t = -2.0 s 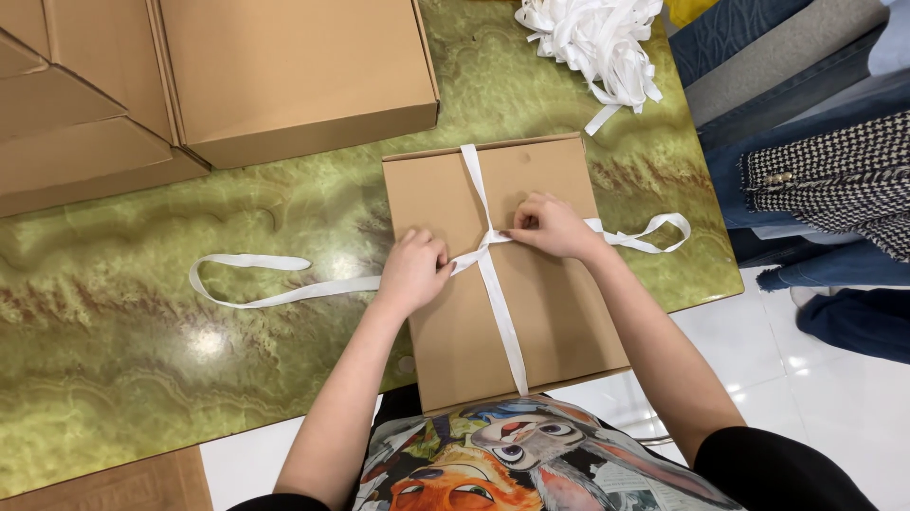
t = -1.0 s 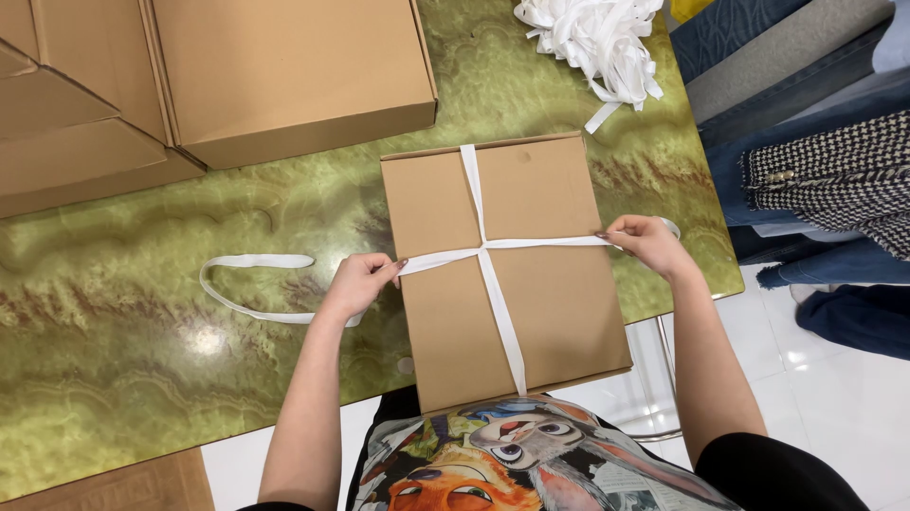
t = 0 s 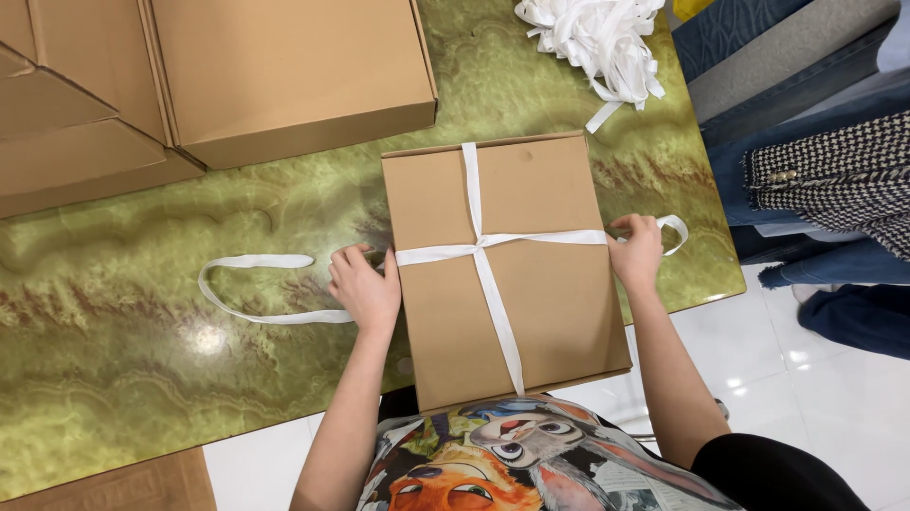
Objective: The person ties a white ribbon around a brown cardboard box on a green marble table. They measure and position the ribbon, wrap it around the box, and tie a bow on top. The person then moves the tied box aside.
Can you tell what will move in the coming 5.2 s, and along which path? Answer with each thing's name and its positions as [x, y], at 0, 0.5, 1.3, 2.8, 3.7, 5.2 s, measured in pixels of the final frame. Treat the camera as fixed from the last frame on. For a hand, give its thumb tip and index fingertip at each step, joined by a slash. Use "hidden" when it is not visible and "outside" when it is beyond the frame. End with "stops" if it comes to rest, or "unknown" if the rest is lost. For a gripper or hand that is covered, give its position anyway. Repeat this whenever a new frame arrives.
flat brown cardboard box: [505, 268] [505, 268] [507, 267] [552, 209] [492, 246] [474, 255]
long white ribbon: [479, 246] [481, 246] [486, 242] [534, 209] [466, 249] [443, 233]
left hand: [391, 255]/[366, 253] [384, 260]/[387, 273] [408, 237]/[415, 265] [301, 225]/[317, 170] [360, 274]/[340, 238] [395, 173]/[416, 152]
right hand: [601, 233]/[614, 228] [618, 228]/[618, 240] [586, 205]/[592, 232] [676, 158]/[635, 141] [598, 251]/[617, 211] [508, 182]/[497, 147]

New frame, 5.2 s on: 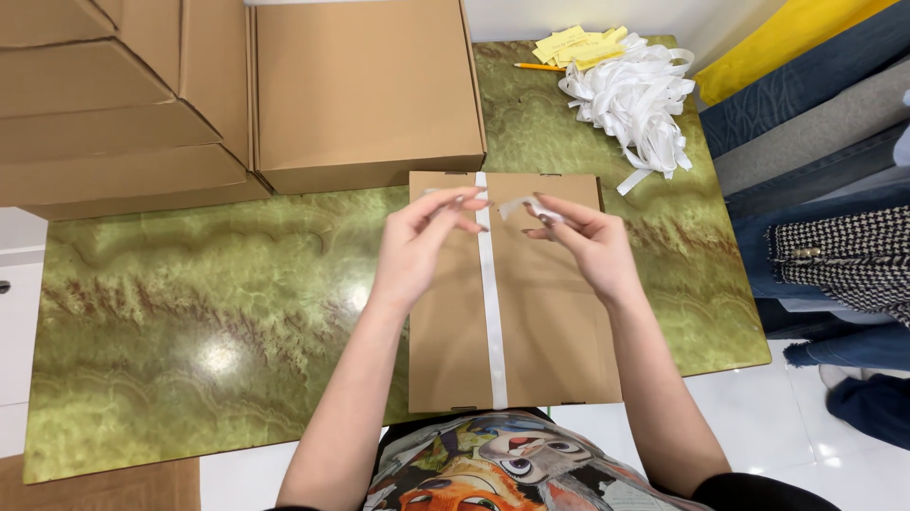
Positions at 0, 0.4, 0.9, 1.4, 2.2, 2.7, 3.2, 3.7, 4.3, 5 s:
long white ribbon: [488, 263] [489, 283] [490, 289] [490, 268] [491, 271] [492, 272] [489, 264] [490, 249] [492, 247] [492, 261]
left hand: [456, 205]/[476, 190] [564, 195]/[584, 161] [576, 231]/[597, 186] [512, 221]/[499, 245] [504, 189]/[480, 217] [502, 164]/[489, 198] [440, 230]/[403, 228] [435, 224]/[402, 227] [439, 220]/[407, 225] [466, 224]/[465, 231]
right hand: [548, 224]/[540, 193] [508, 261]/[507, 227] [521, 230]/[508, 226] [537, 218]/[513, 226] [535, 219]/[512, 253] [556, 233]/[553, 257] [567, 218]/[562, 244] [543, 200]/[537, 224] [520, 198]/[515, 220] [509, 214]/[509, 245]

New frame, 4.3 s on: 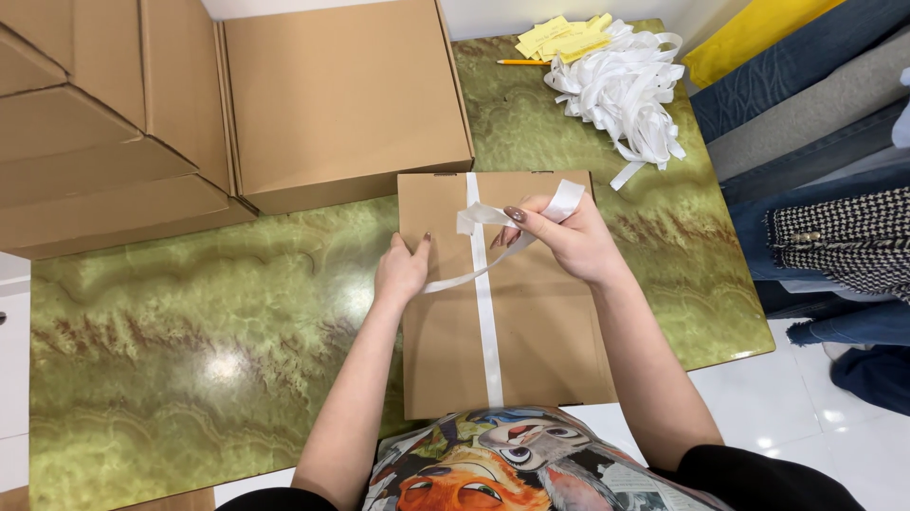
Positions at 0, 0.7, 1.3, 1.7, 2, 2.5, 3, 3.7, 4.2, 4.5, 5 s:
long white ribbon: [485, 268] [487, 280] [489, 288] [489, 286] [487, 282] [488, 288] stops
left hand: [430, 234]/[399, 239] [458, 243]/[457, 251] [489, 257]/[496, 250] [487, 262]/[483, 268] [465, 261]/[462, 268] [511, 272]/[505, 278] [525, 282]/[517, 289] [512, 266]/[501, 279] [502, 274]/[494, 284] [511, 268]/[507, 282] [492, 242]/[481, 262]
right hand: [511, 217]/[507, 239] [501, 233]/[503, 264] [488, 258]/[483, 257] [497, 249]/[490, 243] [502, 241]/[496, 233] [493, 243]/[486, 235] [513, 209]/[499, 230] [516, 201]/[499, 235] [523, 195]/[503, 235] [524, 191]/[500, 234] [510, 202]/[492, 250]

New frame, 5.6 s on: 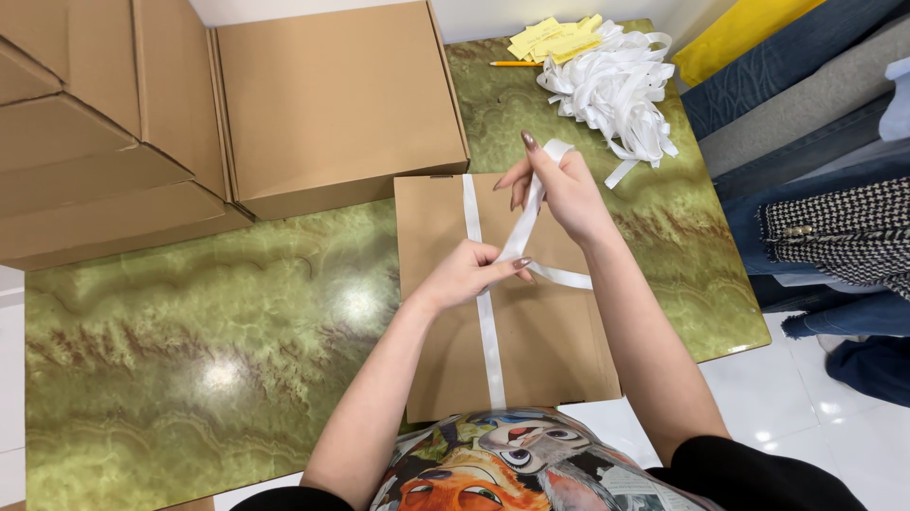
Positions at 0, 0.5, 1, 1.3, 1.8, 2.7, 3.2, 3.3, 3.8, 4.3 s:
long white ribbon: [498, 273] [491, 269] [493, 278] [493, 279] [493, 279] [486, 291] [486, 285] [488, 286] [483, 281] [496, 283]
left hand: [525, 262]/[520, 285] [504, 234]/[511, 269] [503, 261]/[503, 290] [506, 261]/[493, 285] [465, 270]/[461, 279] [429, 285]/[421, 294] [449, 268]/[434, 282] [457, 266]/[441, 279] [472, 282]/[474, 255] [520, 273]/[507, 278]
right hand: [524, 139]/[500, 183] [549, 253]/[538, 266] [496, 278]/[491, 265] [501, 272]/[497, 279] [603, 279]/[612, 297] [596, 296]/[601, 308] [566, 273]/[574, 265] [529, 277]/[529, 262] [487, 274]/[488, 278] [520, 269]/[511, 263]

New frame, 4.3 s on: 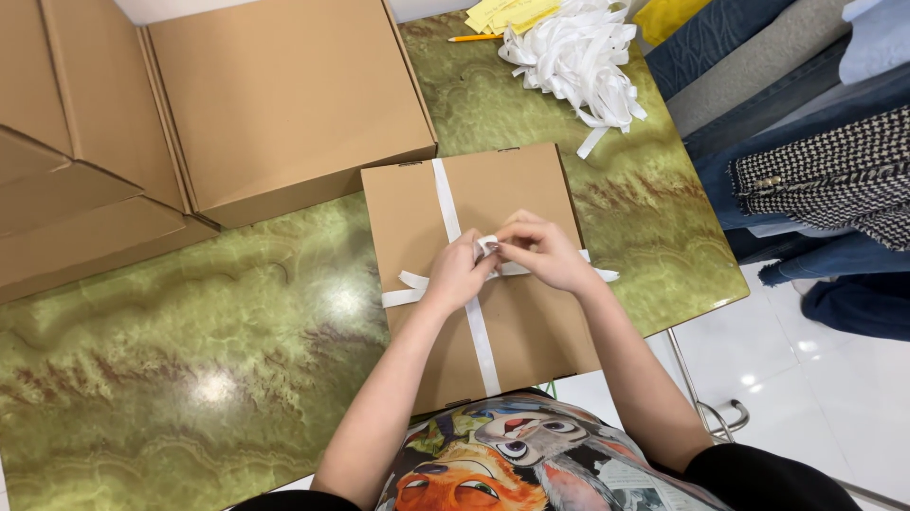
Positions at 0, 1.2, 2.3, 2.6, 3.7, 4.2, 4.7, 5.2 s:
left hand: [501, 255]/[488, 261] [502, 241]/[492, 279] [503, 240]/[501, 273] [503, 238]/[501, 272] [507, 233]/[508, 268] [517, 242]/[525, 272] [496, 236]/[514, 256] [492, 235]/[511, 258]
right hand: [500, 251]/[490, 246] [549, 262]/[552, 255] [520, 286]/[521, 257] [520, 273]/[522, 260] [553, 267]/[549, 272] [527, 231]/[525, 231] [529, 222]/[530, 262] [515, 240]/[523, 255]

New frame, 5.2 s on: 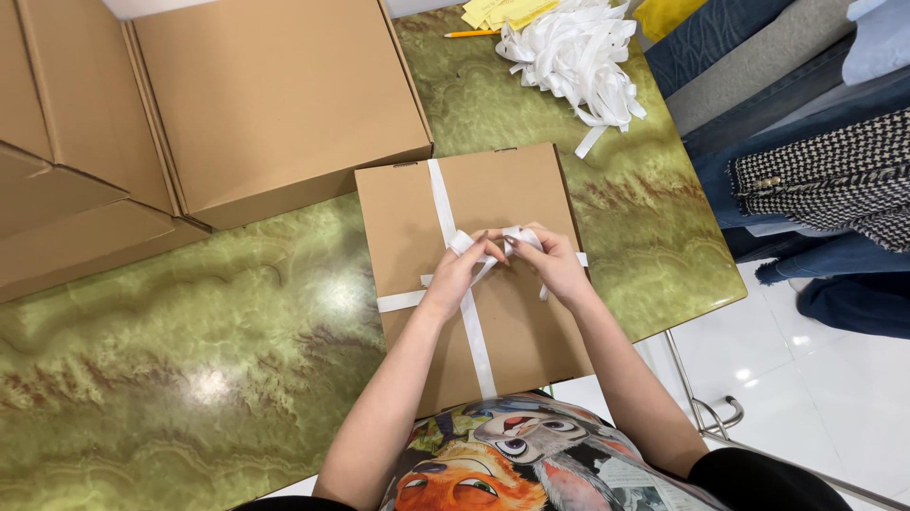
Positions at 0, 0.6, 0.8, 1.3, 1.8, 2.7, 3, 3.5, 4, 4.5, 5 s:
left hand: [487, 239]/[507, 263] [464, 252]/[462, 265] [464, 259]/[461, 269] [485, 262]/[476, 287] [508, 263]/[509, 295] [505, 258]/[523, 278] [493, 256]/[517, 268] [486, 249]/[512, 251] [485, 246]/[513, 256] [464, 231]/[478, 267] [463, 249]/[461, 263]
right hand: [510, 243]/[518, 259] [536, 252]/[530, 261] [538, 255]/[534, 266] [539, 249]/[534, 262] [530, 240]/[525, 251] [520, 261]/[509, 255] [517, 255]/[520, 259] [513, 260]/[505, 259] [504, 259]/[498, 268] [514, 248]/[504, 256] [514, 258]/[508, 267]

